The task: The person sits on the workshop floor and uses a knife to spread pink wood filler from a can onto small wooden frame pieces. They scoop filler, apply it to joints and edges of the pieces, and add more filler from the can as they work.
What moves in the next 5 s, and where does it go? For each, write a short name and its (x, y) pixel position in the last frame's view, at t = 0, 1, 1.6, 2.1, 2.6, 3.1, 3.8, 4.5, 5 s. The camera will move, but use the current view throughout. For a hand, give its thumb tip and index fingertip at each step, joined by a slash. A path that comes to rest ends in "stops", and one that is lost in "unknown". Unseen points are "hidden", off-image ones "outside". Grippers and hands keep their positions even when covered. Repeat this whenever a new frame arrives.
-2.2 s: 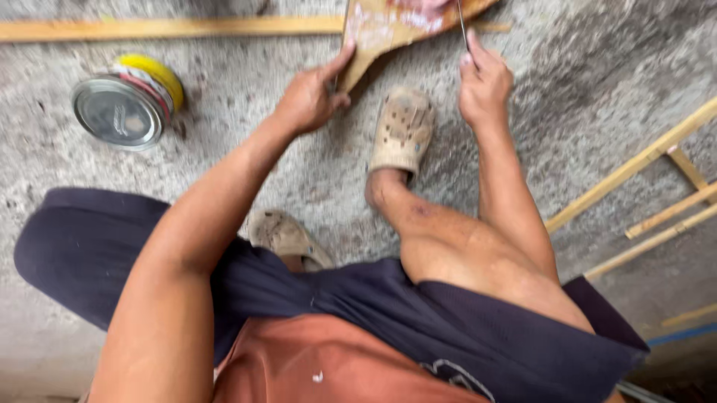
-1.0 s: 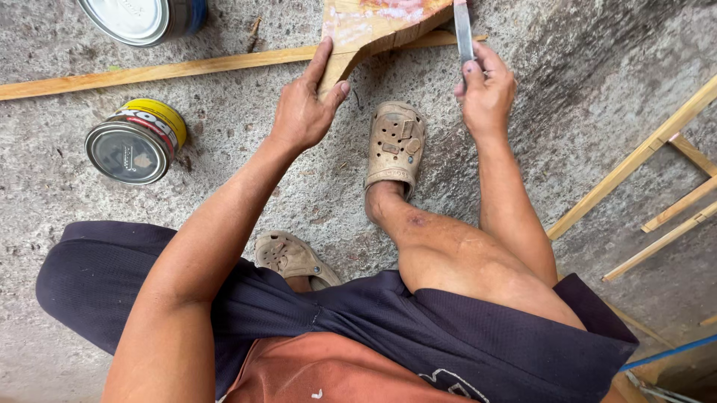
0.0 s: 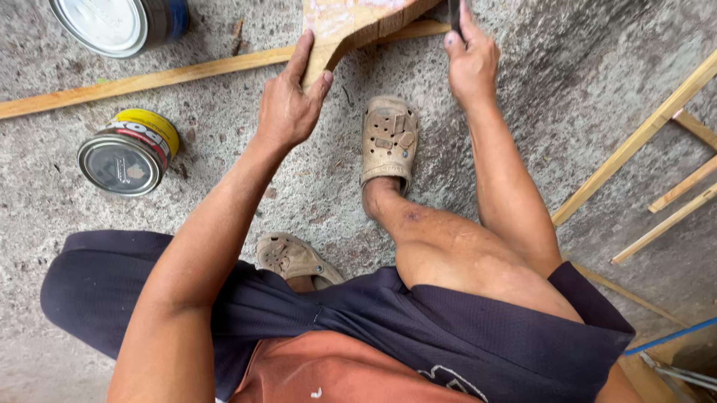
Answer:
wooden paddle board with pink filler: (356, 13) (351, 21) (355, 15) (354, 21) (364, 27) (364, 27) (355, 30) (352, 17) (361, 28)
small metal knife: (455, 16) (435, 27) (429, 51) (419, 56) (479, 49) (463, 37) (461, 39) (429, 39) (451, 43)
left hand: (329, 75)/(307, 27) (330, 80)/(307, 31) (334, 81)/(308, 29) (331, 83)/(309, 33) (332, 109)/(315, 52) (332, 111)/(316, 54) (319, 94)/(310, 34) (316, 74)/(303, 9) (331, 105)/(316, 48)
right hand: (454, 38)/(463, 2) (445, 59)/(443, 27) (438, 79)/(433, 62) (423, 79)/(412, 71) (475, 80)/(464, 74) (472, 60)/(471, 42) (469, 62)/(463, 40) (432, 65)/(426, 44) (472, 58)/(468, 41)

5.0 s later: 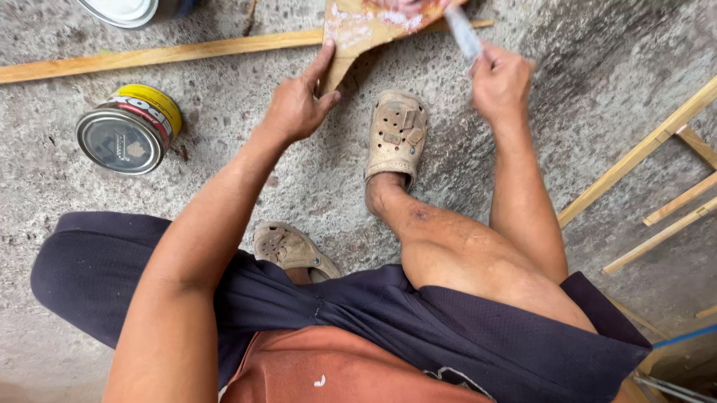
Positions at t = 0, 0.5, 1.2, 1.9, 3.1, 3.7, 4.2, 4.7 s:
wooden paddle board with pink filler: (379, 18) (382, 16) (381, 21) (385, 14) (380, 20) (384, 9) (380, 19) outside
small metal knife: (468, 40) (466, 29) (487, 8) (441, 16) (468, 11) (433, 19) (469, 8) (444, 36)
right hand: (488, 58)/(485, 40) (466, 58)/(459, 37) (488, 28)/(480, 10) (464, 33)/(451, 18) (489, 20)/(473, 5) (475, 21)/(452, 14) (479, 19)/outside (463, 43)/(456, 33)

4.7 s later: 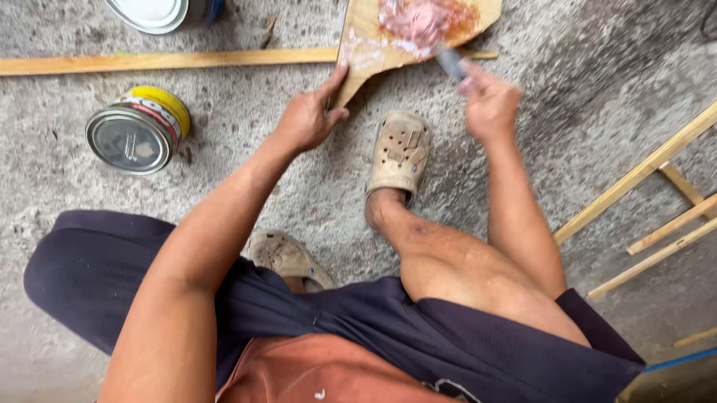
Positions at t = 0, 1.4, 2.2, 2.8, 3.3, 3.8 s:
wooden paddle board with pink filler: (408, 27) (407, 46) outside outside outside outside
small metal knife: (451, 64) (557, 200) outside outside outside outside
left hand: (347, 117)/(344, 61) (351, 141)/(350, 139) outside outside outside outside
right hand: (469, 72)/(463, 62) (554, 233)/(559, 209) outside outside outside outside

